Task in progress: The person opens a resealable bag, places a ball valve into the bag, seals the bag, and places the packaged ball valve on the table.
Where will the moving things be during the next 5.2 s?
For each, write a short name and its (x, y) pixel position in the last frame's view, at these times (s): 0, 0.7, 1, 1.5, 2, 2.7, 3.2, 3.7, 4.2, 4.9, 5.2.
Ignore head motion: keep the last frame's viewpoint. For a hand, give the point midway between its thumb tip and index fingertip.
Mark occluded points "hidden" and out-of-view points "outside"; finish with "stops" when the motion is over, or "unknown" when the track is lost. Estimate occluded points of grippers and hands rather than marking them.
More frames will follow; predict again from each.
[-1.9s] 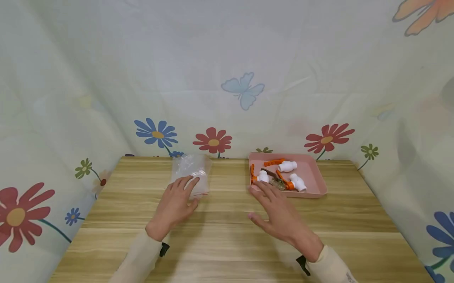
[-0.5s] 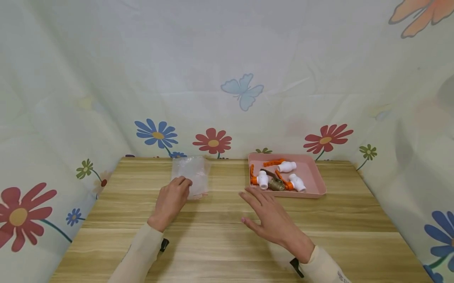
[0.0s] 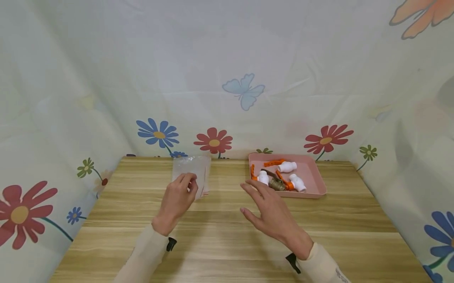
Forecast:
clear resealable bag with red zip line: (194, 176) (214, 176) (219, 174) (225, 174) (225, 174) (234, 179) (237, 183) (237, 198) (233, 204) stops
left hand: (200, 179) (216, 182) (224, 183) (234, 183) (239, 188) (226, 189) stops
right hand: (244, 195) (241, 190) (240, 188) (241, 185) (248, 189) (261, 188) (262, 189) (257, 192) (256, 190) (270, 168) (272, 166)

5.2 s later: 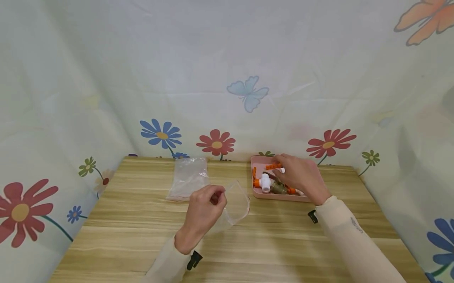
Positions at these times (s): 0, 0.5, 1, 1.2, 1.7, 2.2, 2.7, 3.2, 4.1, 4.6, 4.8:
brass ball valve with dark handle: (277, 186) (277, 186) (277, 186) (277, 186) (279, 186) (281, 185) (285, 183) (285, 181) (281, 168) (284, 169) (280, 174)
right hand: (274, 169) (274, 170) (272, 172) (272, 172) (271, 174) (272, 171) (277, 166) (283, 167) (279, 155) (275, 158) (273, 161)

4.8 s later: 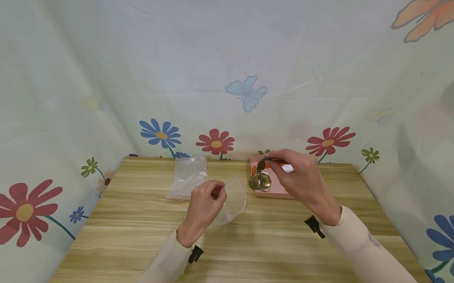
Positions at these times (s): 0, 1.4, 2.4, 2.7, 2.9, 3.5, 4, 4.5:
clear resealable bag with red zip line: (230, 203) (233, 206) (236, 209) (235, 210) (235, 212) (235, 214) (236, 210) (236, 207)
brass ball valve with dark handle: (260, 179) (241, 200) (238, 210) (236, 213) (236, 218) (234, 222) (232, 218) (230, 218)
right hand: (269, 161) (245, 185) (240, 193) (238, 195) (238, 195) (247, 192) (257, 200) (249, 201)

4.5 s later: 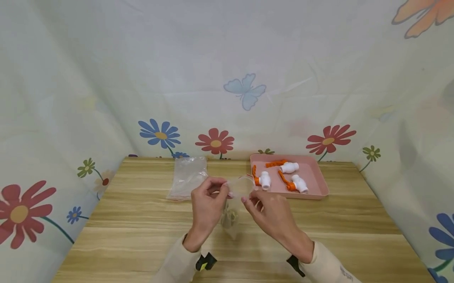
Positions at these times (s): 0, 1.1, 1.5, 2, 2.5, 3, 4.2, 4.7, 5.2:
clear resealable bag with red zip line: (236, 207) (242, 201) (246, 205) (244, 212) (241, 212) stops
brass ball valve with dark handle: (230, 218) (248, 213) (249, 218) (247, 222) stops
left hand: (232, 182) (229, 183) (244, 186) (252, 192) (250, 196) (250, 193) (243, 195) (239, 196) (238, 196)
right hand: (248, 200) (261, 187) (257, 189) (255, 193) stops

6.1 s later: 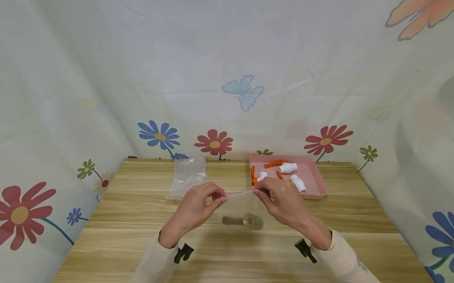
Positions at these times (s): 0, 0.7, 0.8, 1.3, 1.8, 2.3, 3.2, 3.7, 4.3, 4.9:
brass ball valve with dark handle: (247, 221) (246, 220) (248, 219) (247, 220) (248, 218) (248, 220) (244, 222) (244, 224) (250, 219) (233, 212)
left hand: (230, 198) (226, 198) (225, 198) (222, 199) (219, 200) (229, 200) (236, 198) (241, 199) (223, 202) (220, 189)
right hand: (257, 192) (256, 191) (258, 190) (258, 190) (259, 190) (258, 192) (255, 193) (254, 195) (262, 191) (262, 182)

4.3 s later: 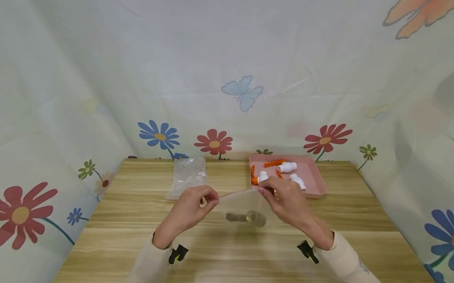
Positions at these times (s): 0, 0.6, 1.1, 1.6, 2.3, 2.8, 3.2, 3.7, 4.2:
clear resealable bag with red zip line: (242, 208) (237, 200) (233, 196) (233, 188) (231, 183) (231, 180) stops
brass ball valve with dark handle: (250, 217) (233, 211) (230, 206) (231, 201) (231, 196) (228, 191) (230, 188) stops
left hand: (223, 201) (220, 188) (219, 181) (221, 167) (221, 159) stops
right hand: (262, 189) (262, 181) (256, 176) (255, 165) (250, 157) (250, 155) stops

